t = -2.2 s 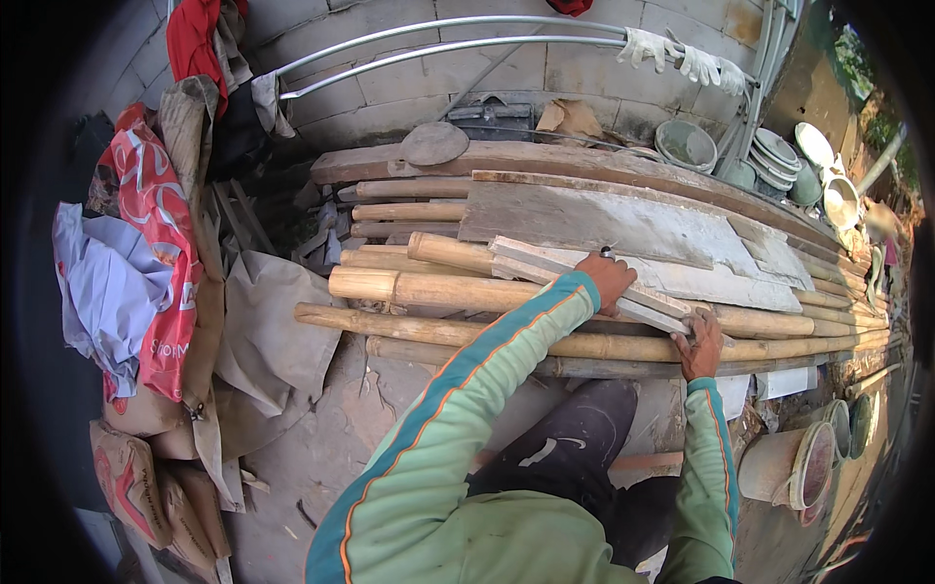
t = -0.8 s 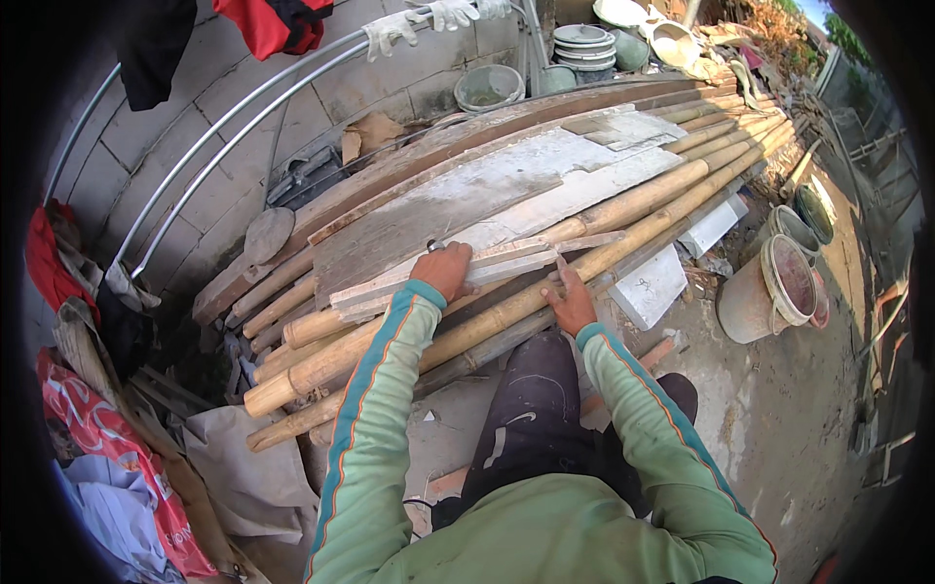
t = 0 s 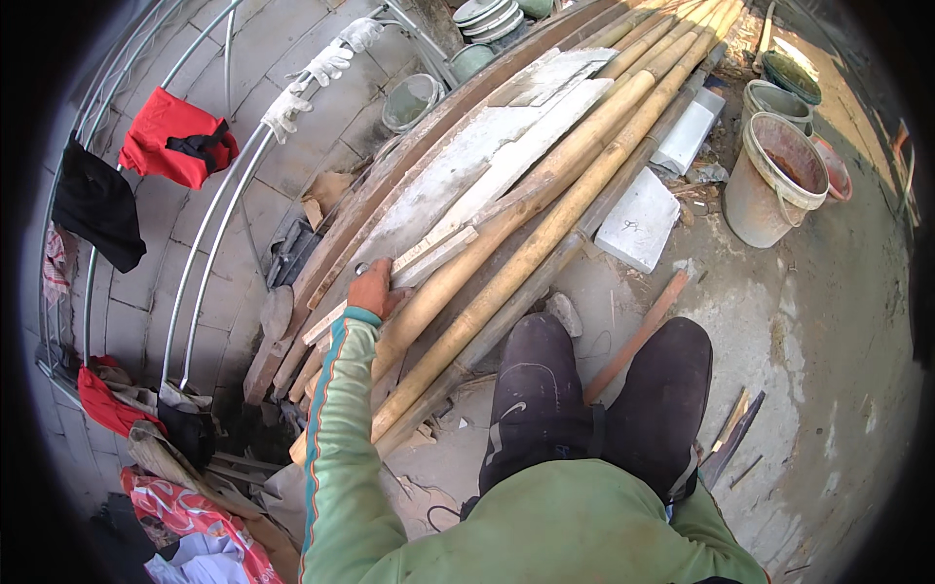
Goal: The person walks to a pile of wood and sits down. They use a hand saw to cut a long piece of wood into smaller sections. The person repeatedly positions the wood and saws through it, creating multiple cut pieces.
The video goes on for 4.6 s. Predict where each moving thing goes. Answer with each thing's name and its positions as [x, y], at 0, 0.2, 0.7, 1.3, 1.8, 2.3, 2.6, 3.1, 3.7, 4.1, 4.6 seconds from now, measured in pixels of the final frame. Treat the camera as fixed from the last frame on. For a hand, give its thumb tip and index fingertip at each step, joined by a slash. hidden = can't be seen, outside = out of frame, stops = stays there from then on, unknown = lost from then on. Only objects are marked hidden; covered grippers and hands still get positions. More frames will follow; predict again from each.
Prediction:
hand saw with blue handle: [730, 442] [730, 442] [726, 449] [802, 382] [522, 268] [500, 284] [501, 283] [511, 285] [507, 290] [493, 293] [463, 287]
long thin wooden strip: [438, 245] [451, 233] [439, 246] [442, 256] [445, 257] [442, 267] [432, 270] [434, 271] [434, 271] [430, 266] [425, 268]
pair of short pale wooden sticks: [394, 280] [411, 278] [407, 282] [404, 292] [399, 292] [395, 300] [390, 315] [441, 369] [471, 378] [462, 366] [462, 366]
left hand: [414, 290]/[396, 266] [405, 299]/[386, 274] [406, 296]/[390, 267] [418, 297]/[405, 266] [422, 295]/[414, 267] [416, 293]/[415, 270] [412, 308]/[410, 288] [464, 358]/[462, 348] [497, 347]/[492, 330] [457, 252]/[447, 243] [458, 232]/[451, 232]
right hand: [686, 451]/[707, 444] [670, 460]/[689, 449] [681, 480]/[693, 491] [771, 444]/[787, 436] [606, 345]/[611, 301] [591, 343]/[586, 301] [597, 330]/[588, 294] [604, 320]/[593, 286] [601, 327]/[591, 291] [588, 340]/[582, 299] [558, 323]/[551, 284]

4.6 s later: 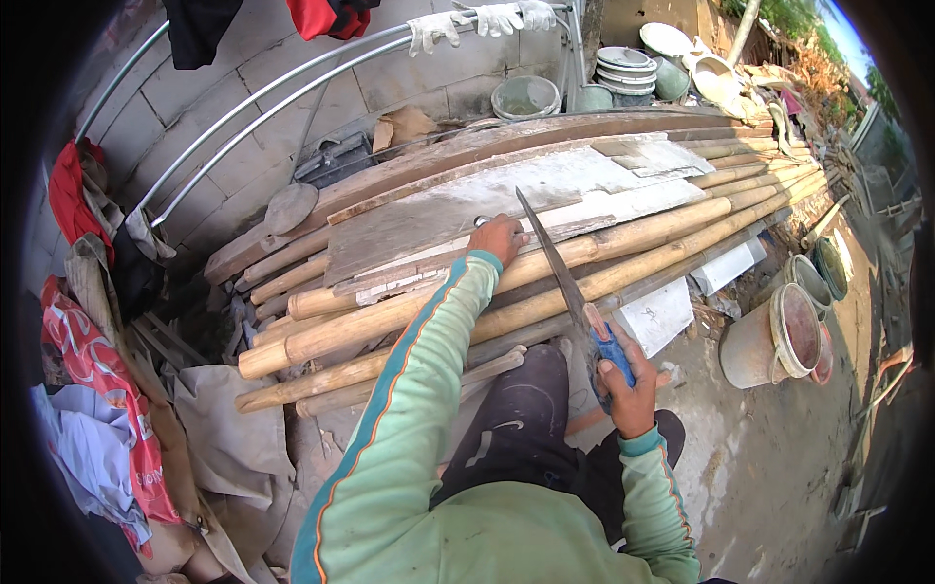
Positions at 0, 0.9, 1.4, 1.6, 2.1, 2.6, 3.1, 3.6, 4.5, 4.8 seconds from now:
hand saw with blue handle: [576, 299] [581, 326] [578, 322] [573, 323] [577, 309] [584, 320] [573, 288] [584, 320] [562, 276] [562, 289]
right hand: [606, 367]/[611, 332] [608, 385]/[615, 346] [620, 384]/[624, 353] [617, 379]/[621, 346] [626, 368]/[626, 338] [623, 379]/[625, 346] [601, 354]/[606, 326] [594, 405]/[615, 363] [579, 338]/[592, 303] [574, 366]/[591, 327]

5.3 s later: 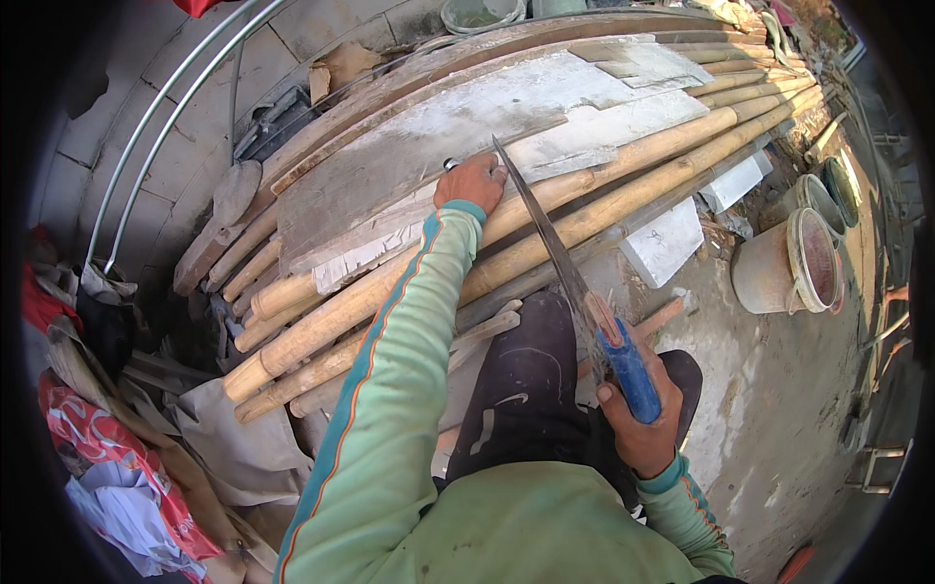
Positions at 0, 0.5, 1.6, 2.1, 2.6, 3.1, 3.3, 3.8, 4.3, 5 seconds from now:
hand saw with blue handle: [573, 285] [562, 255] [562, 255] [612, 299] [602, 288] [563, 234] [589, 278] [554, 210] [547, 200] [562, 240]
left hand: [505, 171]/[493, 167] [507, 174]/[496, 172] [492, 184]/[476, 170] [496, 172]/[482, 164] [507, 183]/[491, 174] stops
right hand: [600, 369]/[615, 316] [591, 336]/[607, 285] [586, 344]/[604, 291] [636, 397]/[660, 343] [639, 390]/[664, 338] [607, 327]/[620, 289] [615, 343]/[630, 305] [595, 295]/[604, 264] [585, 278]/[591, 251] [610, 329]/[619, 290]

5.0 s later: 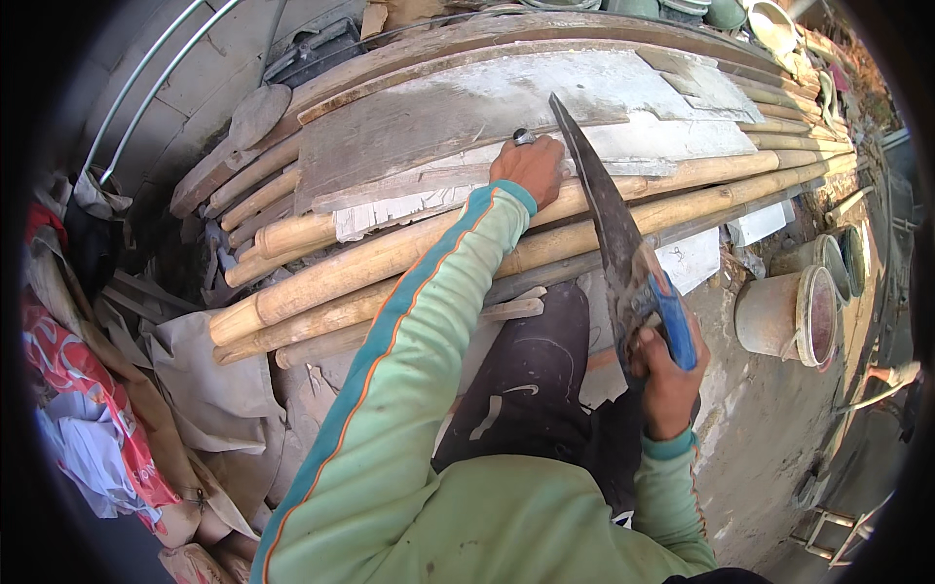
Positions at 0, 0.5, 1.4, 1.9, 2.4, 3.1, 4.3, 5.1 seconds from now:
hand saw with blue handle: [619, 241] [604, 194] [602, 209] [635, 284] [643, 307] [602, 216] [598, 199] [667, 304]
long thin wooden strip: [492, 174] [492, 172] [487, 174] [485, 172] [495, 173] [482, 174] [493, 169] [466, 165]
left hand: [560, 172]/[550, 162] [560, 170]/[550, 156] [554, 169]/[544, 157] [559, 172]/[549, 158] [557, 167]/[546, 153] [552, 169]/[545, 157] [550, 163]/[543, 147] [508, 154]/[496, 150]
right hand: [649, 341]/[662, 303] [632, 281]/[638, 250] [635, 299]/[644, 270] [658, 367]/[671, 324] [664, 378]/[680, 341] [630, 303]/[639, 269] [630, 284]/[641, 247] [670, 400]/[698, 354]

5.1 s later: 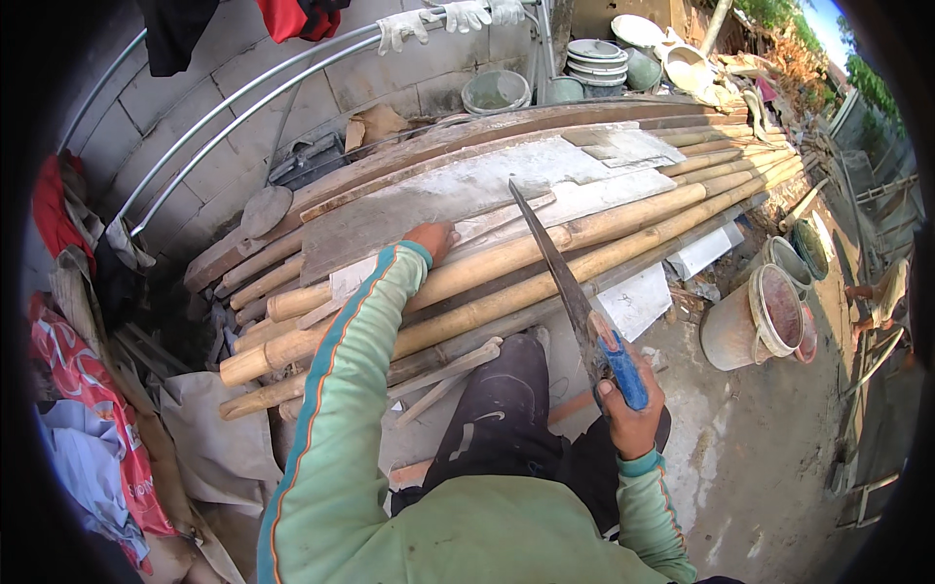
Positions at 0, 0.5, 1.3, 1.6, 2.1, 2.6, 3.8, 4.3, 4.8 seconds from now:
hand saw with blue handle: [579, 310] [605, 217] [558, 289] [551, 289] [540, 285] [546, 307] [545, 291] [536, 293] [524, 283]
long thin wooden strip: [427, 248] [417, 238] [448, 241] [438, 245] [439, 247] [435, 250] [442, 245] [452, 252] [444, 256]
left hand: [456, 236]/[449, 236] [456, 225]/[436, 235] [466, 239]/[461, 235] [465, 242]/[463, 235] [477, 237]/[470, 232] [487, 243]/[477, 231] [486, 241]/[476, 225] [495, 229]/[479, 234] [492, 231]/[475, 235]
right hand: [604, 385]/[621, 344] [601, 340]/[621, 300] [590, 358]/[600, 327] [572, 360]/[587, 323] [557, 346]/[572, 307] [569, 377]/[583, 336] [563, 362]/[581, 325] [552, 373]/[573, 336] [546, 356]/[561, 320]

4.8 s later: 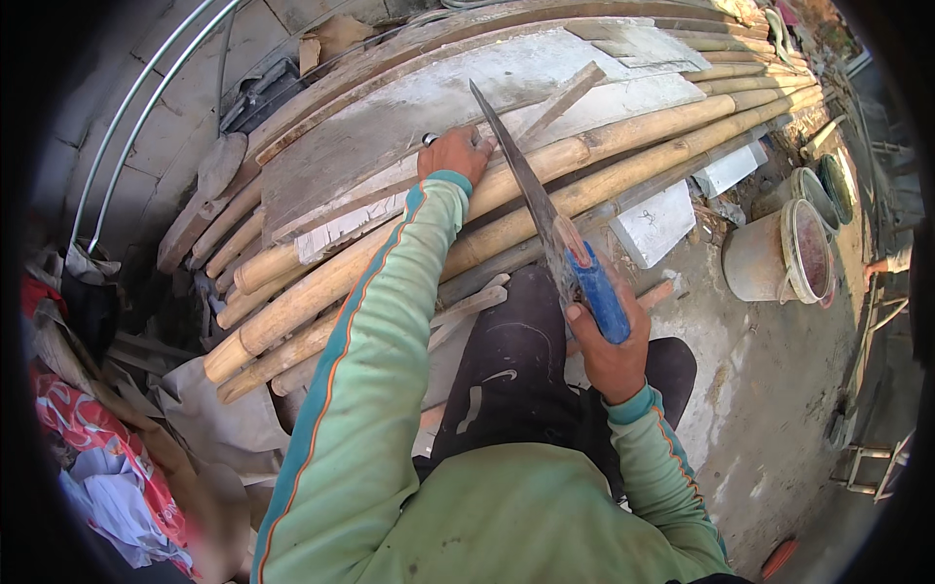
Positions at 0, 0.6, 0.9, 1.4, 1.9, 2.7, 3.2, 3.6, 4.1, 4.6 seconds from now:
hand saw with blue handle: [545, 219] [564, 244] [571, 252] [559, 239] [532, 173] [552, 205] [704, 277] [767, 327] [790, 363] [715, 415]
long thin wooden strip: [435, 175] [446, 165] [443, 174] [421, 178] [428, 181] [427, 184] [402, 205] [461, 300] [490, 274] [453, 290]
pair of short pale wooden sticks: [469, 308] [469, 308] [469, 308] [469, 308] [469, 308] [469, 308] [469, 308] [484, 297] [502, 279] [470, 323]
left hand: [494, 141]/[474, 146] [482, 146]/[464, 144] [481, 147]/[461, 148] [494, 142]/[474, 141] [499, 142]/[480, 141] [499, 164]/[484, 148] [505, 176]/[497, 160] [487, 316]/[473, 283] [505, 288]/[499, 264] [469, 293]/[467, 269]
right hand: [576, 319]/[595, 269] [569, 321]/[594, 262] [578, 334]/[604, 271] [589, 323]/[603, 269] [564, 269]/[576, 216] [590, 300]/[602, 249] [698, 357]/[725, 327] [764, 402]/[783, 379] [779, 436]/[796, 417] [700, 462]/[722, 447]

